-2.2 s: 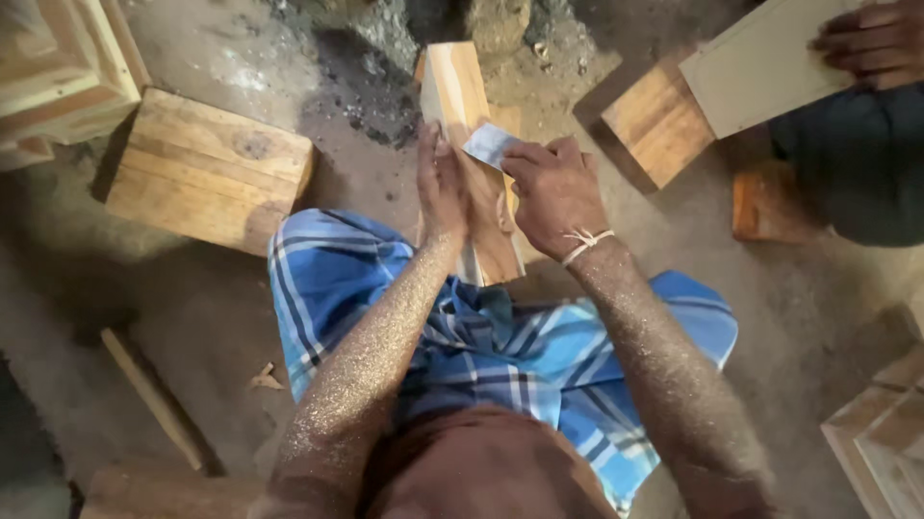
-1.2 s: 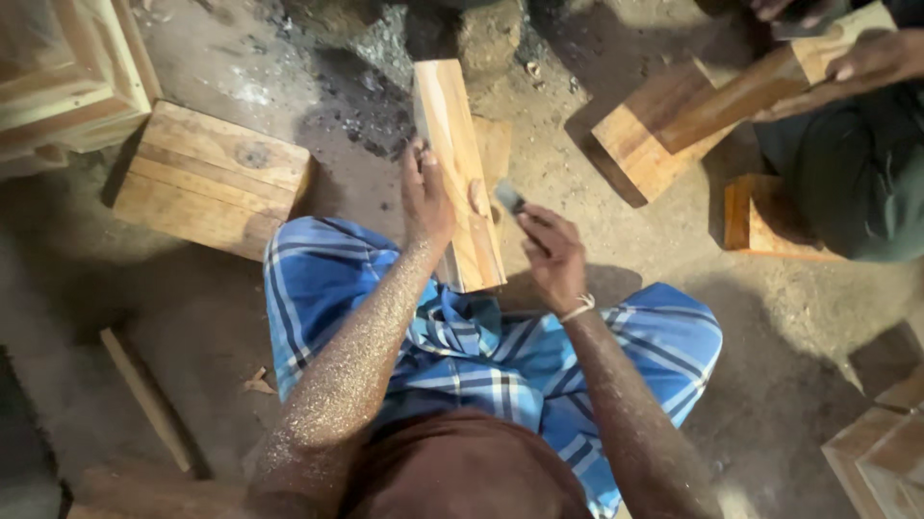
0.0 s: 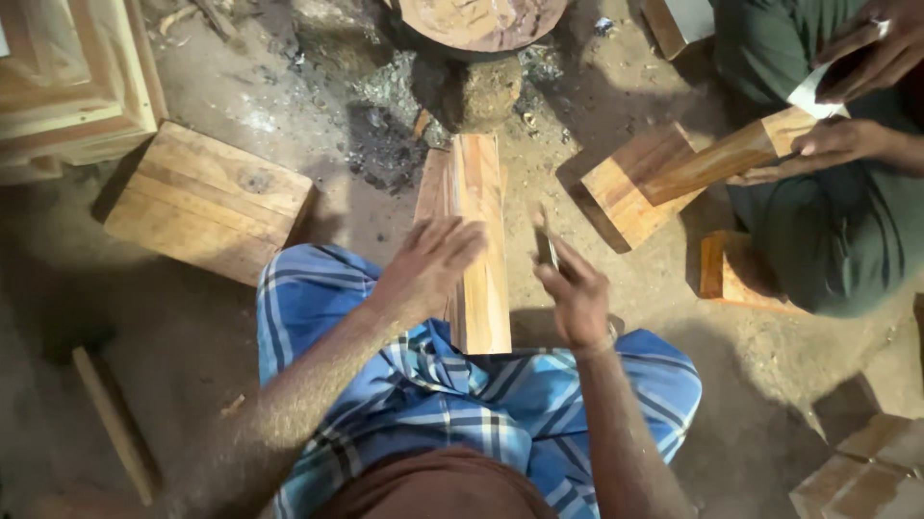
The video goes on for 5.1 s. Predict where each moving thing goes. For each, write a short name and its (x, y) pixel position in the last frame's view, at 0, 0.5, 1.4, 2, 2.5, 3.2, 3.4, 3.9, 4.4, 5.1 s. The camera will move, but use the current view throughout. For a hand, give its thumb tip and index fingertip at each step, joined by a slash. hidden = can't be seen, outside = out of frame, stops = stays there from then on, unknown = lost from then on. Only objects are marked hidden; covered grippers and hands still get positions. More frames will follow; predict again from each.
metal putty scraper: (546, 241) (501, 135) (505, 176) (527, 371) (598, 312) (543, 103) (544, 220) (607, 315) (568, 205) (537, 243)
wooden box with white panel: (478, 242) (476, 244) (476, 243) (477, 244) (492, 179) (496, 199) (499, 192) (499, 210) (484, 208) (475, 213)
left hand: (447, 268)/(483, 234) (439, 287)/(457, 230) (368, 292)/(368, 298) (494, 176)/(424, 129) (503, 255)/(454, 182) (510, 301)/(462, 201) (500, 295)/(454, 202) (509, 191)/(527, 97) (485, 297)/(507, 239) (493, 321)/(479, 240)
right hand: (544, 275)/(549, 238) (523, 177)/(511, 154) (527, 216)/(517, 195) (546, 425)/(537, 396) (592, 343)/(607, 312) (572, 154)/(551, 129) (582, 280)/(553, 238) (611, 368)/(619, 336) (571, 250)/(574, 209) (597, 297)/(560, 255)

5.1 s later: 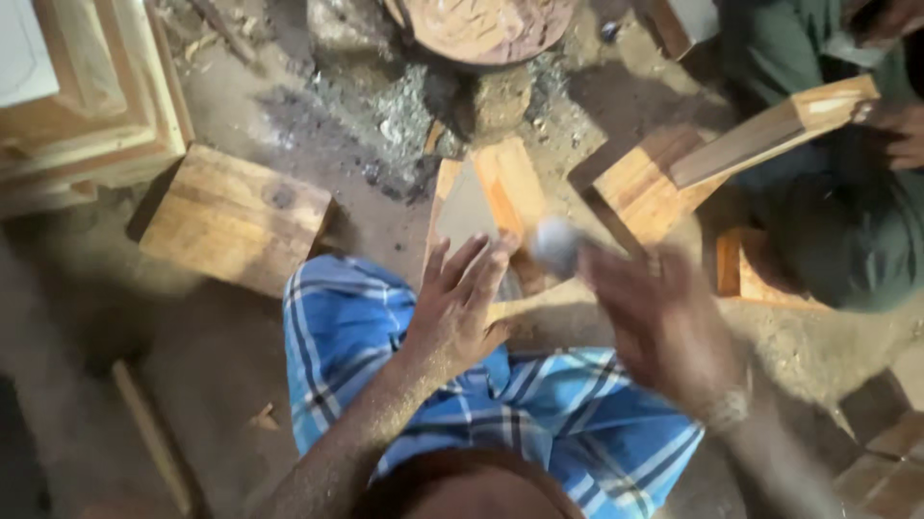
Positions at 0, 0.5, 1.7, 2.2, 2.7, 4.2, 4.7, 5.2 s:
metal putty scraper: (556, 247) (628, 314) hidden hidden hidden (530, 48) (527, 185) (521, 184)
wooden box with white panel: (494, 219) (516, 219) hidden hidden hidden hidden hidden hidden
wooden box with white panel: (25, 50) (25, 50) (25, 50) outside (272, 171) (466, 221) (460, 226) (457, 225)
left hand: (514, 323)/(500, 246) (545, 285)/(471, 247) (341, 222)/(314, 196) (38, 76)/(18, 26) (262, 175)/(244, 163) (446, 250)/(431, 251) stops
right hand: (616, 297)/(579, 258) (635, 361)/(643, 325) unknown

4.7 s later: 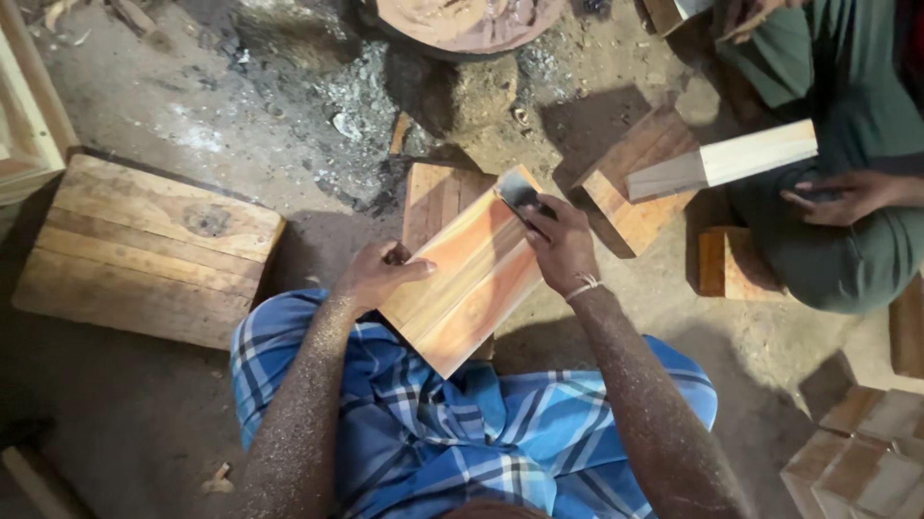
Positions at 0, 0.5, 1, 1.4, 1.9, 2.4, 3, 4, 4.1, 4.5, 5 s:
metal putty scraper: (520, 193) (515, 194) (522, 205) (618, 250) (539, 240) (623, 246) (576, 255) (590, 244) (567, 255) (587, 290) (448, 322)
wooden box with white panel: (465, 274) (462, 274) (465, 274) (465, 259) (476, 275) (489, 272) (530, 289) (528, 287) (524, 288) (492, 263) (486, 256)
left hand: (431, 272)/(407, 271) (430, 272)/(408, 271) (430, 273)/(408, 272) (415, 266)/(388, 245) (397, 273)/(401, 229) (424, 293)/(404, 255) (458, 330)/(445, 296) (460, 328)/(444, 290) (462, 327)/(445, 289) (436, 269)/(414, 245) (429, 248)/(419, 261)
right hand: (532, 239)/(530, 215) (534, 236)/(530, 214) (534, 246)/(529, 227) (645, 296)/(636, 267) (604, 256)/(569, 244) (636, 276)/(628, 252) (591, 280)/(581, 266) (615, 275)/(603, 257) (598, 279)/(585, 263) (614, 319)/(593, 296) (473, 371)/(461, 334)

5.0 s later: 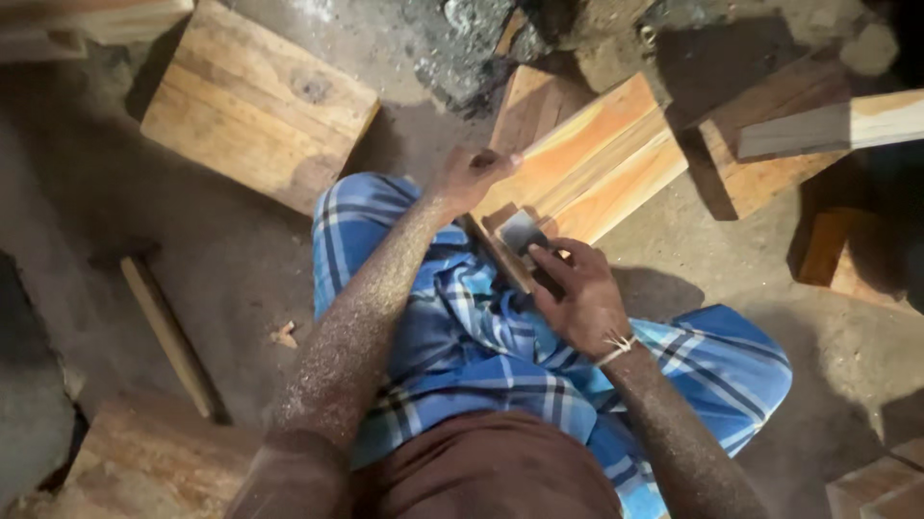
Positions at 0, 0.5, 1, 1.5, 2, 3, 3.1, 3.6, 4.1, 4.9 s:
metal putty scraper: (523, 235) (550, 213) (604, 188) (649, 144) (528, 236) (581, 227) (596, 208) (639, 180) (667, 155) (590, 238)
wooden box with white panel: (577, 176) (578, 181) (573, 188) (564, 191) (580, 179) (575, 189) (573, 189) (572, 190) (564, 194) (577, 190)
left hand: (517, 161)/(502, 176) (517, 165)/(500, 175) (515, 169)/(497, 180) (512, 171)/(493, 185) (514, 168)/(500, 183) (520, 168)/(493, 181) (519, 169)/(494, 182) (518, 172)/(491, 181) (512, 175)/(481, 190) (519, 174)/(489, 185)
right hand: (537, 290)/(534, 250) (561, 265)/(559, 233) (620, 221)/(617, 189) (662, 186)/(662, 162) (517, 249)/(548, 234) (595, 264)/(598, 233) (609, 252)/(613, 223) (652, 216)/(658, 189) (676, 199)/(687, 171) (618, 282)/(599, 261)

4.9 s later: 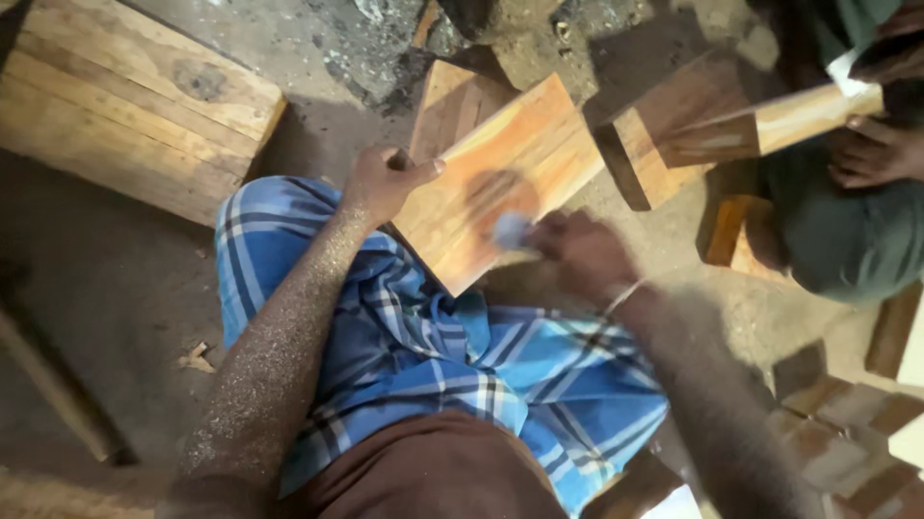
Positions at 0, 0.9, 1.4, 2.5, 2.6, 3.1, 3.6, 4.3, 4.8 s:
metal putty scraper: (513, 232) outside outside (538, 228) (533, 221) (528, 277) (603, 316) (532, 115) (524, 48)
wooden box with white panel: (498, 185) (459, 182) (486, 169) (485, 167) (484, 164) (481, 156) (517, 163) (481, 196) (482, 196)
left hand: (440, 170)/(411, 182) (492, 207)/(446, 130) (531, 201)/(498, 131) (473, 159)/(463, 124) (469, 158)/(460, 125) (479, 153)/(451, 111) (498, 179)/(541, 138) (427, 194)/(456, 145) (432, 205)/(457, 144)
right hand: (541, 274)/(522, 255) outside (638, 33)/(620, 10) (557, 274)/(546, 243) (552, 289)/(543, 264) (552, 330)/(541, 300) (589, 350)/(607, 313) (534, 108)/(527, 116) (529, 97)/(527, 68)

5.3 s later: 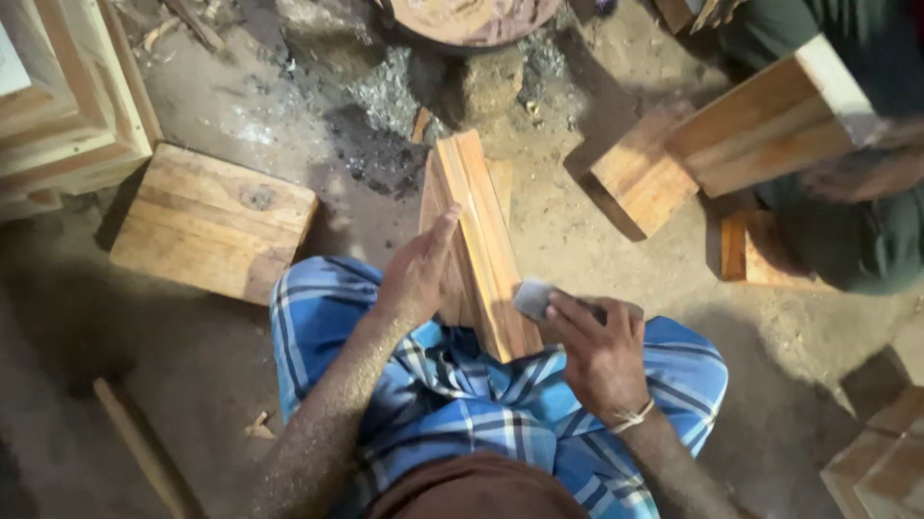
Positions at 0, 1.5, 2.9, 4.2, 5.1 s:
metal putty scraper: (536, 300) (610, 263) (659, 326) (599, 287) (556, 194)
wooden box with white panel: (481, 245) (517, 220) (524, 234) (513, 219) (514, 225)
left hand: (440, 268)/(450, 210) (545, 287)/(513, 238) (544, 232)/(568, 132) (521, 301)/(529, 273) (530, 298)/(528, 280)
right hand: (564, 330)/(546, 300) (610, 301)/(614, 261) (661, 382)/(668, 349) (652, 344)/(617, 303) (624, 257)/(585, 217)

